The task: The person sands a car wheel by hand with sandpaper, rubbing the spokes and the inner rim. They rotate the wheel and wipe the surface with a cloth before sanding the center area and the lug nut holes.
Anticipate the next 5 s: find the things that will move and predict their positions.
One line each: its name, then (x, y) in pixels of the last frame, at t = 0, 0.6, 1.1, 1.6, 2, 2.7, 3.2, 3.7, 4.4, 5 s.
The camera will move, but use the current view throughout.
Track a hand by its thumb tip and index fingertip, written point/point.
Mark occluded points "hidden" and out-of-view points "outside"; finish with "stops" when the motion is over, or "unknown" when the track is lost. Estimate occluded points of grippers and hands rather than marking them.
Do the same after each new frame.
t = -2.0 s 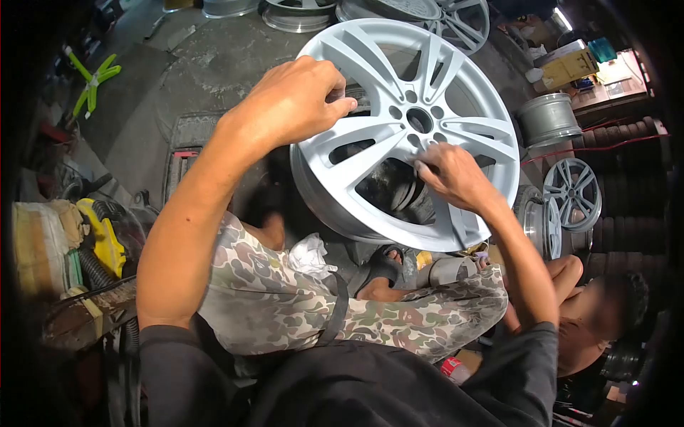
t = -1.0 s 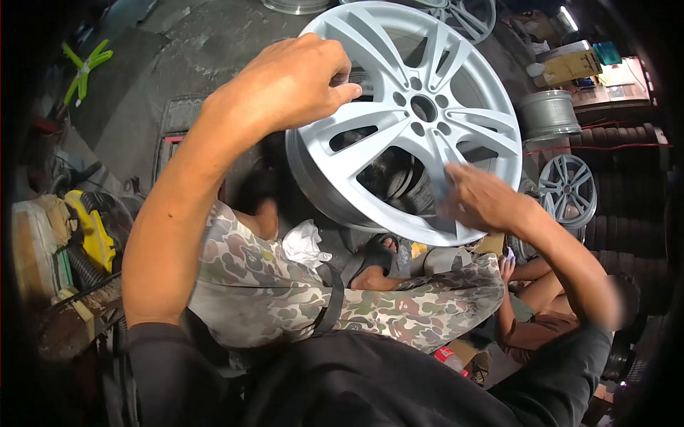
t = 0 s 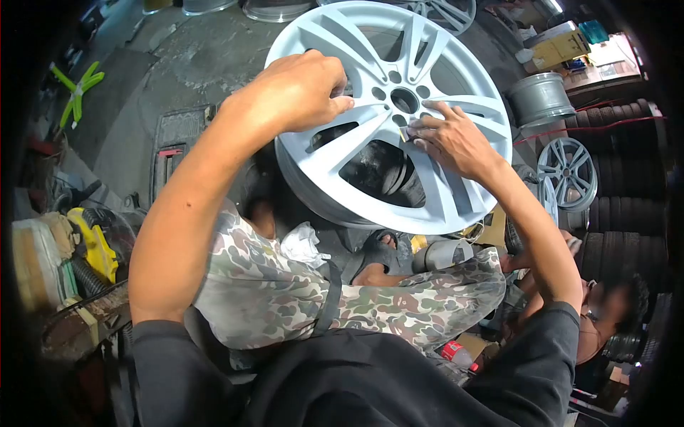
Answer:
grey sandpaper piece: (409, 132) (421, 215) (377, 193) (343, 179) (442, 126) (362, 151) (374, 152) (373, 142) (451, 165) (449, 185)
left hand: (347, 99)/(330, 90) (351, 100)/(332, 91) (332, 95)/(314, 89) (339, 86)/(318, 79) (444, 131)/(442, 140) (340, 151)/(353, 154) (360, 161)/(364, 153) (351, 149)/(374, 140) (441, 179)/(447, 163) (458, 191)/(435, 184)
right hand: (426, 148)/(415, 139) (428, 226)/(429, 220) (379, 207)/(390, 212) (343, 177)/(360, 188) (472, 130)/(441, 131) (543, 198)/(524, 194) (529, 195)/(509, 199) (531, 201)/(511, 206) (523, 203)/(507, 210) (523, 206)/(507, 214)

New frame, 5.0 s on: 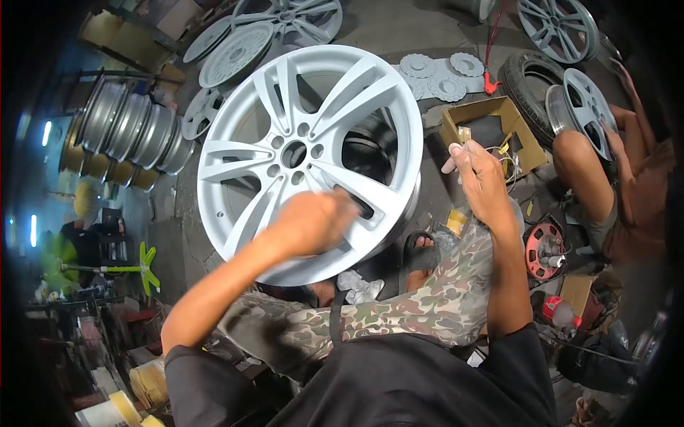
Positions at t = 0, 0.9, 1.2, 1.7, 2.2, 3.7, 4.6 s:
grey sandpaper piece: (349, 203) (372, 216) (368, 216) (334, 197) (322, 256) (312, 253) (319, 249)
small folded sandpaper with tan backing: (464, 136) (458, 137) (453, 138) (454, 159) (447, 160) (448, 152) hidden
left hand: (355, 206)/(342, 210) (374, 221)/(357, 230) (357, 227)/(355, 220) (338, 224)/(333, 198) (321, 269)/(321, 258) (314, 249)/(297, 266) (305, 259)/(309, 258)
right hand: (455, 145)/(454, 165) (453, 149)/(451, 169) (455, 148)/(454, 170) (458, 154)/(456, 178) (448, 158)/(453, 178) (445, 154)/(452, 171) (455, 150)/(458, 170)

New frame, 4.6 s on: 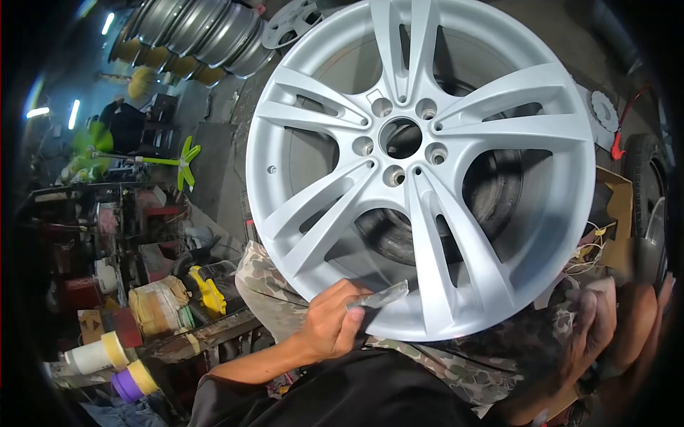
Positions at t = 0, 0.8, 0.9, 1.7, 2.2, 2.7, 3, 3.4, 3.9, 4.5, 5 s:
grey sandpaper piece: (383, 297) (370, 335) (385, 361) (607, 278) (608, 287) (602, 267) (631, 257) (466, 275) (472, 254) (463, 304) (461, 331)
small folded sandpaper with tan backing: hidden (456, 333) (390, 335) hidden hidden hidden hidden hidden hidden hidden hidden
left hand: (360, 306)/(365, 300) (343, 345)/(365, 328) (358, 363)/(368, 351) (287, 149)/(247, 92) (282, 164)/(245, 105) (272, 193)/(232, 130) (250, 212)/(234, 177) (316, 250)/(292, 197) (334, 241)/(304, 183) (357, 340)/(358, 302) (380, 351)/(380, 316)
right hand: (592, 293)/(576, 304) (455, 354)/(472, 328) (390, 378)/(407, 340) (619, 297)/(617, 279) (616, 291)/(619, 279) (615, 285)/(613, 272) (620, 288)/(619, 266) (482, 315)/(464, 285) (478, 272)/(497, 265) (447, 326)/(466, 314) (475, 353)/(471, 329)

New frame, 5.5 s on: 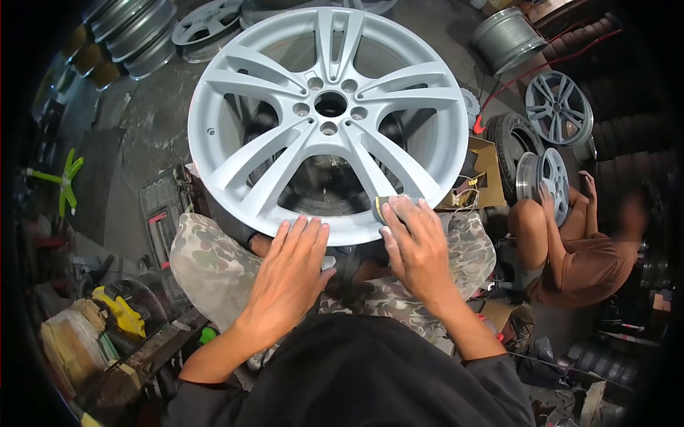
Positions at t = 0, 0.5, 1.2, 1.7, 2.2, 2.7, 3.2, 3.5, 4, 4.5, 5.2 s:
grey sandpaper piece: (389, 208) (411, 228) (394, 222) (374, 183) (363, 127) (434, 188) (420, 175) (429, 199) (374, 146) (364, 126) (353, 119)
left hand: (326, 273)/(327, 228) (316, 281)/(318, 238) (244, 244)/(239, 226) (256, 245)/(258, 233) (338, 246)/(325, 222) (345, 234)/(326, 216) (346, 236)/(323, 217) (347, 236)/(323, 219) (346, 231)/(324, 216) stops
right hand: (386, 241)/(384, 215) (416, 255)/(416, 230) (393, 248)/(397, 221) (383, 202)/(379, 180) (372, 136)/(367, 126) (442, 206)/(434, 186) (427, 199)/(422, 178) (435, 217)/(432, 195) (380, 159)/(372, 146) (379, 139)/(371, 125) (356, 135)/(355, 125)

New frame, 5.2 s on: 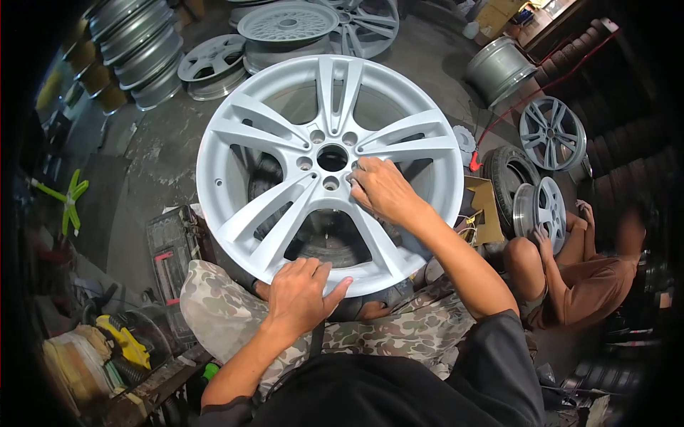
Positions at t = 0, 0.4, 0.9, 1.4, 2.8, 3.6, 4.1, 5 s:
grey sandpaper piece: (354, 174) (358, 176) (346, 187) (336, 182) (309, 190) (292, 175) (241, 225) (259, 310)
left hand: (347, 282)/(328, 270) (342, 281)/(327, 269) (345, 279)/(328, 272) (344, 280)/(326, 273) (328, 332)/(322, 329) (250, 292)/(246, 298) (242, 296)/(240, 305) (230, 299)/(232, 310)
right hand: (357, 190)/(355, 179) (360, 189)/(360, 184) (346, 210)/(350, 207) (340, 202)/(340, 195) (310, 211)/(297, 193) (297, 182)/(292, 167) (249, 235)/(248, 221) (285, 327)/(263, 309)

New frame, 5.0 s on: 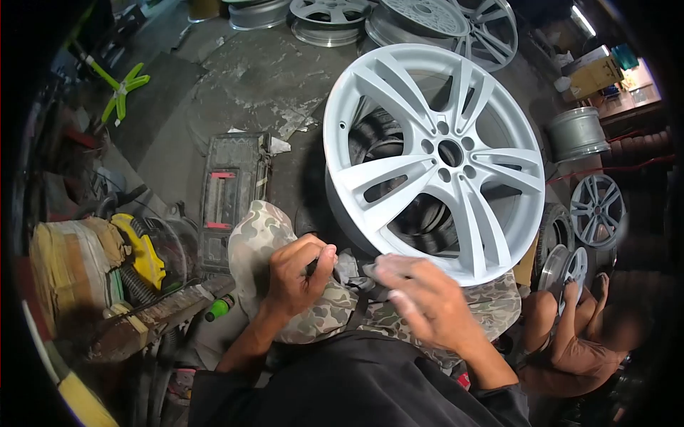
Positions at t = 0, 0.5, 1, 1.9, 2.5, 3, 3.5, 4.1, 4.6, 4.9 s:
light grey five double-spoke alloy wheel: (445, 159) (450, 158) (441, 157) (454, 174) stops
grey sandpaper piece: (375, 271) (555, 185) hidden hidden (416, 273) (433, 270) (447, 277) (416, 271) (469, 267) (463, 236)
left hand: (331, 249)/(326, 260) (357, 226)/(360, 239) (343, 209)/(359, 219) (370, 73)/(351, 94) (328, 58)/(331, 83) (304, 65)/(308, 87) (306, 69)/(306, 92) (331, 59)/(330, 83) (416, 114)/(396, 128) (431, 104)/(410, 115)
right hand: (396, 295)/(382, 271) (556, 197)/(553, 186) (517, 167)/(519, 177) (495, 247)/(492, 256) (422, 289)/(424, 277) (436, 277)/(435, 283) (448, 277)/(455, 287) (416, 278)/(418, 281) (473, 280)/(474, 264) (465, 248)/(473, 239)

